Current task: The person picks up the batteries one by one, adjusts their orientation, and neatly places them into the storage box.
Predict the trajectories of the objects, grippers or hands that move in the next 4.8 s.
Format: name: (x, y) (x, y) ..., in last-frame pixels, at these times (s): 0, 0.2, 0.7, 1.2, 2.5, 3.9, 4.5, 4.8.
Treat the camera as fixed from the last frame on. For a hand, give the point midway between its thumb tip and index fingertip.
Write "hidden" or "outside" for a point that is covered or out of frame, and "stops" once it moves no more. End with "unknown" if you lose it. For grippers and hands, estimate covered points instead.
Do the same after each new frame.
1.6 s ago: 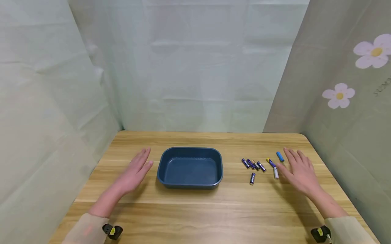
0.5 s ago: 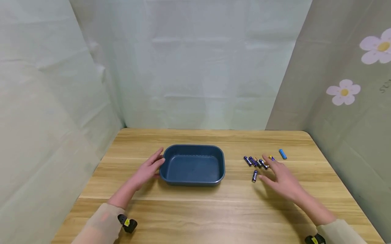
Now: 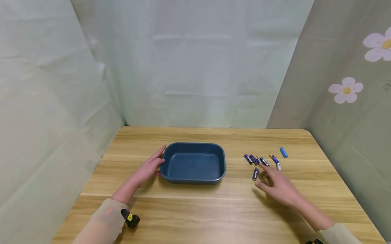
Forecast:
dark blue battery with white lettering: (255, 174) (255, 174) (255, 174) (255, 174) (255, 174) (257, 174) (254, 161) (247, 153)
right hand: (252, 173) (251, 175) (250, 175) (249, 174) (250, 174) (250, 175) (248, 162) (240, 155)

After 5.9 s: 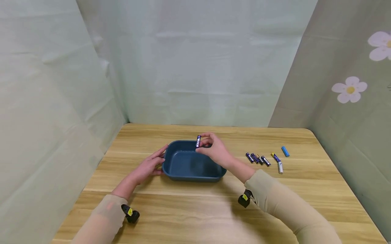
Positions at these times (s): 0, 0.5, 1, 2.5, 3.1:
dark blue battery with white lettering: (198, 142) (183, 144) (178, 154) (174, 160) (173, 160)
right hand: (191, 143) (177, 146) (170, 156) (169, 160) (177, 152)

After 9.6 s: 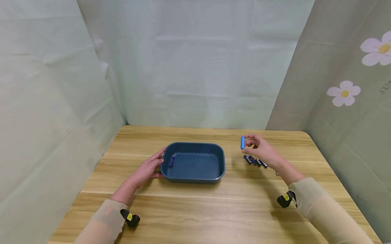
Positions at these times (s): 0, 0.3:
bright blue battery: (243, 143) (231, 142)
right hand: (236, 144) (225, 143)

